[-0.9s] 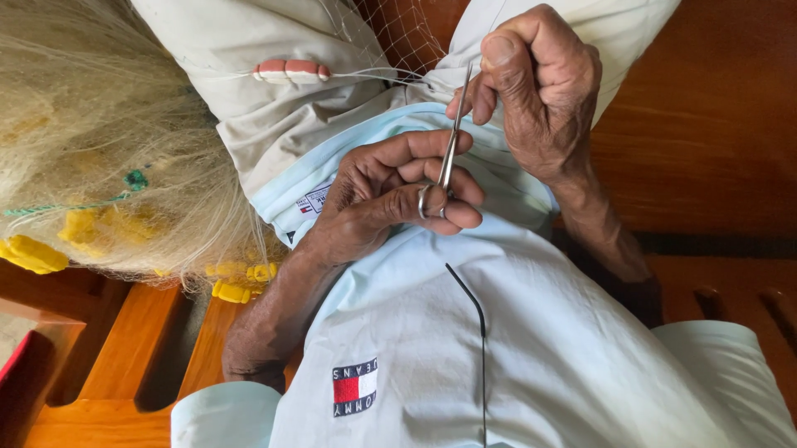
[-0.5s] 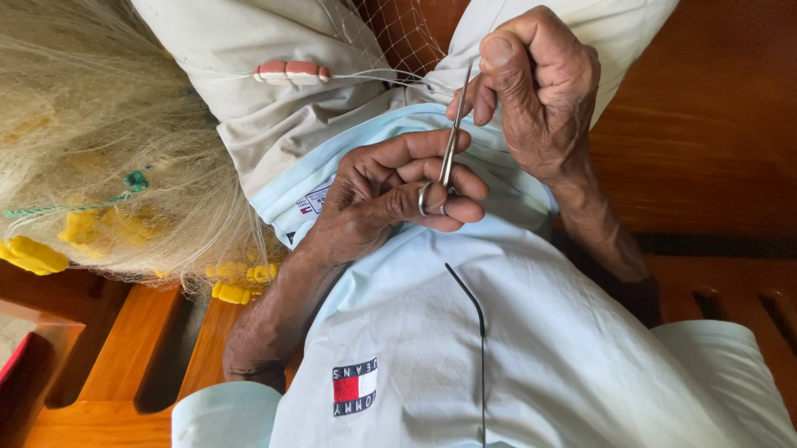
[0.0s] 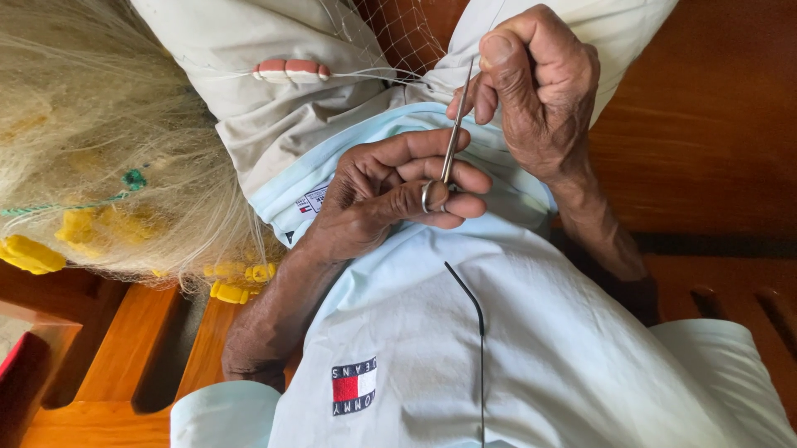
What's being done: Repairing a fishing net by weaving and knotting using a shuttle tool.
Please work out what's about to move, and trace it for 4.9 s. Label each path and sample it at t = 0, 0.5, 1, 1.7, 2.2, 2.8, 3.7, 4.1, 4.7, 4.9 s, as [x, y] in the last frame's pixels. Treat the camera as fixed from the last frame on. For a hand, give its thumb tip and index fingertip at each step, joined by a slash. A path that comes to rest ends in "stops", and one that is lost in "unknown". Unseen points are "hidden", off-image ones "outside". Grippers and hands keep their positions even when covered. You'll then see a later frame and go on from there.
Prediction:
small metal scissors: [452, 149] [447, 166] [354, 57] [361, 73] [371, 89] [355, 83] [365, 76] [368, 85] [433, 190] [456, 187]
fishing net section with weighted line: [405, 75] [399, 78] [385, 58] [387, 74] [391, 83] [385, 86] [407, 84] [401, 85] [399, 83] [391, 76]
left hand: [438, 191]/[464, 140] [433, 200]/[450, 163] [391, 109]/[352, 61] [396, 114]/[351, 70] [403, 131]/[360, 84] [395, 128]/[347, 80] [403, 115]/[353, 72] [393, 130]/[354, 76] [422, 237]/[453, 188] [452, 228]/[471, 176]
right hand: [495, 38]/[491, 69] [494, 29]/[491, 59] [426, 84]/[438, 102] [447, 63]/[450, 79] [443, 85]/[447, 100] [461, 102]/[456, 64] [464, 65]/[475, 53] [486, 68]/[508, 49] [506, 64]/[534, 42] [518, 54]/[538, 16]

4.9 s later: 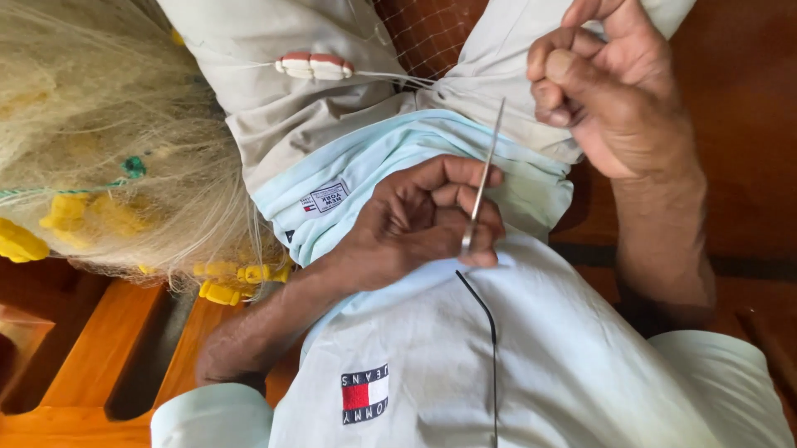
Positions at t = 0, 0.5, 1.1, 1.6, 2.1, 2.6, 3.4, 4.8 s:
small metal scissors: [481, 189] [475, 160] [317, 45] [358, 98] [405, 146] [477, 213] [501, 195] [501, 191]
fishing net section with weighted line: [417, 77] [412, 62] [434, 63] [438, 61] [439, 73] [458, 78] [427, 76] [432, 79]
left hand: [476, 230]/[496, 180] [466, 211]/[485, 146] [352, 100]/[318, 28] [389, 147]/[362, 78] [414, 200]/[411, 131] [471, 267]/[498, 193] [476, 245]/[529, 204] [471, 234]/[518, 211]
right hand: [547, 63]/[568, 27] [595, 50]/[615, 6] [507, 129]/[492, 95] [512, 77]/[503, 75] [558, 93]/[553, 96] [583, 91]/[568, 91] [549, 109]/[547, 101] [558, 111]/[551, 114]

